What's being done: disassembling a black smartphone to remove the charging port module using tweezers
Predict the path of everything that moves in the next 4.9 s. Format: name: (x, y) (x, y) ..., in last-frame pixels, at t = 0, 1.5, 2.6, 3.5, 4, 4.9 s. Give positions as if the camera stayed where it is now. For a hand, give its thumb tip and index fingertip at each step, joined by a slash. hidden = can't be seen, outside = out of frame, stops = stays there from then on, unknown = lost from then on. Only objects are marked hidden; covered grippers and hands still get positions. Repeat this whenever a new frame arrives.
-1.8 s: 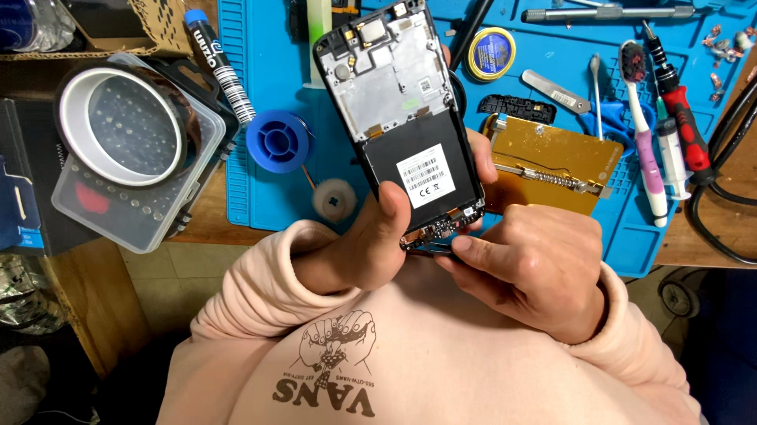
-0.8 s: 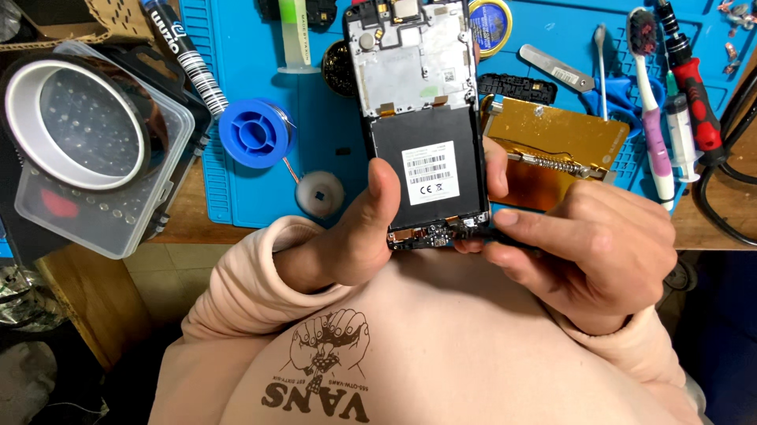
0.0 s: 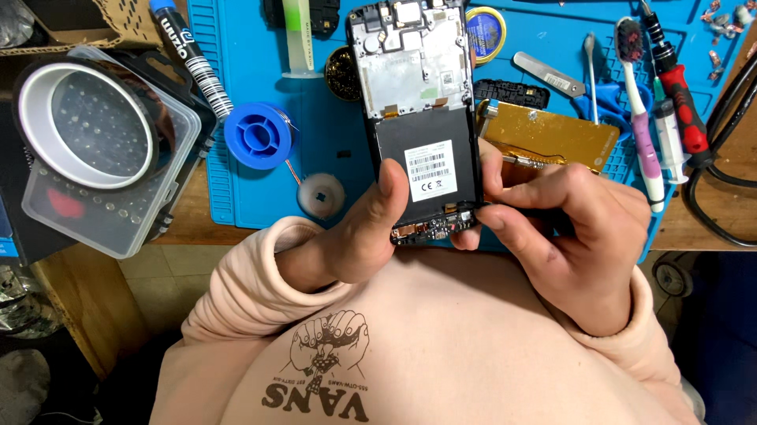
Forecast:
black smartphone with cracked screen: (416, 120) (423, 117) (427, 117) (416, 120) (428, 125) (338, 65)
black curved tweezers: (511, 209) (522, 241) (507, 232) (499, 243) (508, 230) (515, 234)
charging port circuit board: (435, 228) (444, 231) (450, 230) (448, 230) (450, 226) (474, 230)
left hand: (382, 173)/(489, 185) (397, 169)/(491, 177) (402, 169)/(493, 186) (388, 164)/(489, 181) (390, 158)/(490, 198) (292, 153)/(396, 90)
right hand: (487, 212)/(513, 196) (507, 250)/(539, 227) (499, 240)/(515, 219) (503, 242)/(523, 244) (511, 232)/(527, 220) (535, 231)/(535, 235)

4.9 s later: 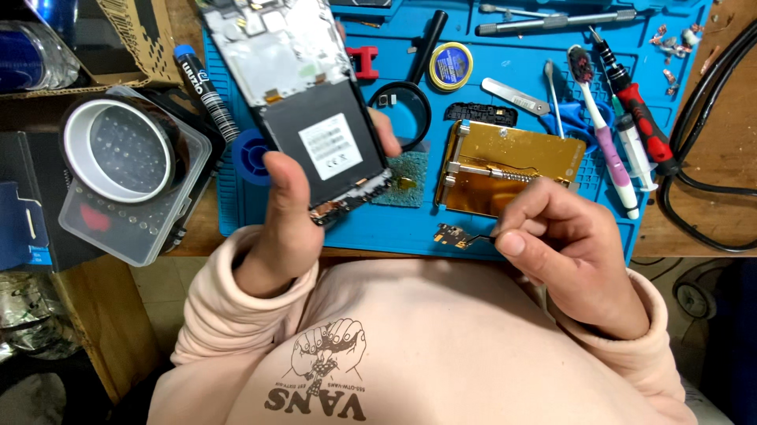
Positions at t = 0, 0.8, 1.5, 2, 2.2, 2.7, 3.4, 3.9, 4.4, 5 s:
black smartphone with cracked screen: (298, 92) (336, 83) (323, 78) (323, 82) (322, 83) (323, 84) (306, 87) stops
black curved tweezers: (490, 238) (468, 272) (470, 270) (485, 295) (485, 300) (485, 304) (483, 296) (484, 292) (483, 285) (482, 279)
charging port circuit board: (453, 236) (430, 278) (427, 275) (435, 307) (436, 312) (437, 317) (433, 307) (435, 301) (430, 288) (430, 281)
left hand: (274, 161)/(368, 113) (364, 167)/(300, 33) (366, 121)/(285, 27) (362, 112)/(282, 35) (360, 113)/(279, 37) (366, 114)/(273, 33) (370, 139)/(287, 40) (396, 291)/(416, 242) (407, 298)/(410, 265) (404, 286)/(414, 257)
right hand: (506, 235)/(509, 239) (481, 261)/(489, 271) (488, 265)/(502, 273) (497, 295)/(512, 294) (499, 300)/(511, 299) (499, 305)/(511, 304) (497, 303)/(509, 295) (496, 298)/(511, 290) (497, 291)/(513, 287) (496, 286)/(511, 281)

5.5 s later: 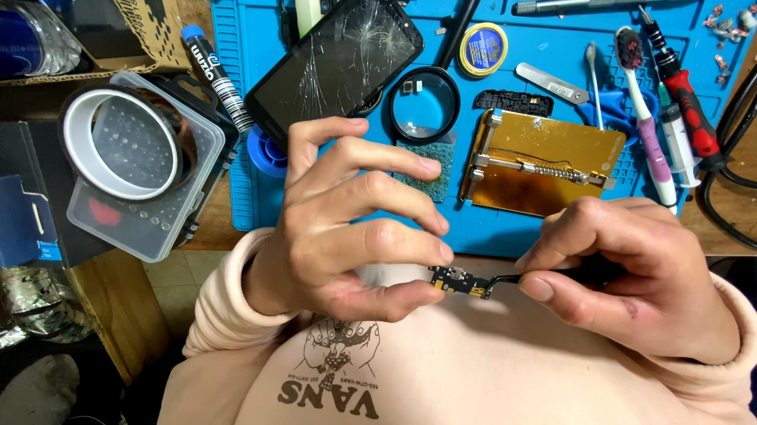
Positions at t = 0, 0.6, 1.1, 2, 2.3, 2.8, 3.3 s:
black curved tweezers: (513, 279) (517, 265) (519, 278) (525, 289) (523, 293) stops
charging port circuit board: (461, 282) (465, 261) (468, 273) (468, 278) (471, 282) (472, 292) (471, 290)
left hand: (440, 290)/(445, 261) (434, 247)/(443, 277) (415, 269)/(439, 303) (413, 280)/(429, 306) (410, 282)/(426, 308) (412, 283)/(424, 309) (400, 285)/(424, 308)
right hand: (530, 282)/(542, 276) (513, 284)/(544, 259) (518, 297)/(550, 274) (524, 277)/(546, 288) (527, 275)/(550, 295) (529, 273)/(558, 300) (523, 272)/(551, 303)

